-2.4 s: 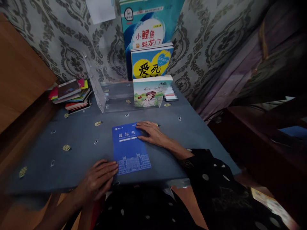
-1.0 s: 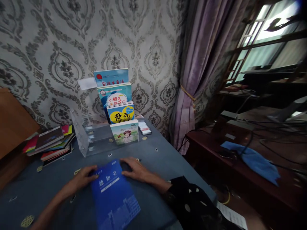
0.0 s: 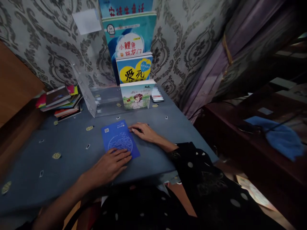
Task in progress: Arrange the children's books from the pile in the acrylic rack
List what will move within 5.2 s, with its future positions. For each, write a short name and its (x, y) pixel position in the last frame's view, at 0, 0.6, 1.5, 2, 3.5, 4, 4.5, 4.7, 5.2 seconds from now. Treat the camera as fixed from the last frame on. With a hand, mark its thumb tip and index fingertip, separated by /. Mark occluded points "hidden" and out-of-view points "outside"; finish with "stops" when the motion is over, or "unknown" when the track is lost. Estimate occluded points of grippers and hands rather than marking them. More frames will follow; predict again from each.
blue booklet with white title: (120, 142) (120, 141) (120, 141) (120, 141) (124, 159) (128, 165) (132, 147) (132, 120) (138, 90)
left hand: (126, 167)/(133, 158) (133, 156)/(139, 149) (130, 142)/(131, 127) (119, 136)/(119, 123) (124, 175)/(131, 166) unknown
right hand: (132, 129)/(127, 129) (131, 130)/(127, 129) (130, 140)/(131, 143) (129, 142)/(127, 140) (135, 175)/(126, 154) (145, 170)/(136, 163) (144, 143)/(138, 140) (147, 119)/(140, 117) (150, 89)/(144, 88)

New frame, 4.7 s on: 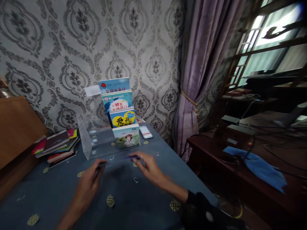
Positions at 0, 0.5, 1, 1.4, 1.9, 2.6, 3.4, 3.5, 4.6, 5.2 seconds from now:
blue booklet with white title: (118, 160) (125, 134) (126, 132) (128, 138) (128, 136) stops
left hand: (103, 167)/(106, 163) (115, 136)/(116, 137) (117, 134)/(117, 135) (119, 139)/(120, 139) (118, 137)/(117, 137) (118, 138)/(116, 135) (118, 136)/(116, 124) (118, 136)/(117, 125) (67, 143)/(63, 139) (56, 147)/(58, 147)
right hand: (134, 159)/(128, 157) (136, 131)/(131, 131) (137, 129)/(134, 128) (138, 134)/(139, 138) (140, 133)/(139, 128) (138, 134)/(135, 129) (138, 135)/(136, 130) (139, 135)/(137, 129) (132, 159)/(131, 160) (132, 160)/(130, 162)

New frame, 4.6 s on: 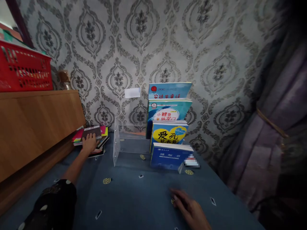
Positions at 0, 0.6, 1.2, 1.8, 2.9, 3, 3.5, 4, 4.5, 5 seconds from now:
dark fantasy book with gold title: (92, 133) (89, 136) outside outside outside stops
left hand: (98, 140)/(95, 135) (89, 142)/(91, 142) (80, 222)/(87, 198) (121, 220)/(120, 195) (152, 224)/(147, 197) (154, 225)/(149, 198) (159, 225)/(161, 201) (160, 225)/(167, 206) (160, 223)/(168, 212) (161, 229)/(171, 223)
right hand: (172, 194)/(167, 192) (172, 196)/(166, 196) (171, 200)/(164, 197) (165, 206)/(158, 200) (164, 206)/(157, 198) (165, 206)/(157, 199) (168, 206)/(159, 198) (170, 206)/(162, 186) (169, 204)/(161, 188) (168, 205)/(158, 196)

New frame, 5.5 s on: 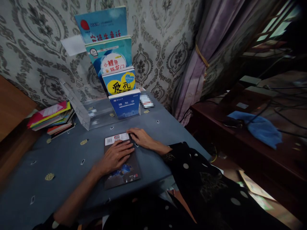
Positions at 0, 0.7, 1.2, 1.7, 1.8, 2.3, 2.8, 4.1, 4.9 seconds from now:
left hand: (129, 156)/(135, 151) (134, 183)/(143, 177) (130, 156)/(136, 150) (112, 144)/(116, 138) (109, 146)/(113, 139) (100, 165)/(108, 156) (95, 198)/(106, 186) (130, 159)/(130, 144) (114, 150)/(112, 140)
right hand: (131, 134)/(125, 133) (131, 135)/(125, 133) (132, 134)/(125, 133) (131, 135)/(125, 133) (131, 135)/(125, 134) (131, 135)/(125, 134) (131, 135)/(125, 134) (130, 137)/(124, 135) (117, 148)/(115, 138)

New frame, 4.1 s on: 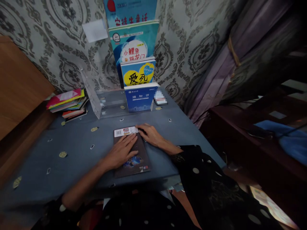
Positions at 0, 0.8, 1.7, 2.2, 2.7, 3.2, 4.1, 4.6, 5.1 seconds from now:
dark fantasy book with gold title: (130, 151) (130, 151) (129, 157) (134, 180) (131, 166) (124, 148) (133, 117) (142, 87) (142, 91)
left hand: (137, 152)/(139, 138) (122, 141)/(121, 131) (124, 150)/(123, 137) (119, 189)/(124, 158) (118, 175)/(123, 161) (116, 150)/(119, 143) (126, 122)/(124, 119) (130, 93)/(129, 92) (132, 97)/(131, 96)
right hand: (139, 131)/(133, 127) (125, 140)/(124, 129) (135, 156)/(131, 140) (153, 171)/(139, 163) (155, 178)/(144, 167) (149, 150)/(142, 134) (146, 116)/(142, 113) (155, 88)/(153, 90) (154, 91)/(152, 92)

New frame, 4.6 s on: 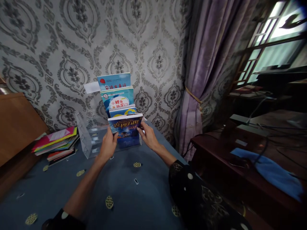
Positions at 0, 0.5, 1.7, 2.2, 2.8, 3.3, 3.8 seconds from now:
dark fantasy book with gold title: (126, 128) (127, 130) (127, 135) stops
left hand: (117, 133)/(116, 131) (119, 135)/(118, 134) (118, 138)/(116, 131) (118, 138)/(116, 130) (117, 140)/(116, 129) (117, 140)/(116, 129) (90, 148)/(94, 141)
right hand: (137, 128)/(136, 129) (137, 130)/(136, 130) (138, 136)/(136, 127) (138, 138)/(136, 129) (138, 139)/(136, 129) (138, 139)/(136, 129) (136, 151)/(133, 143)

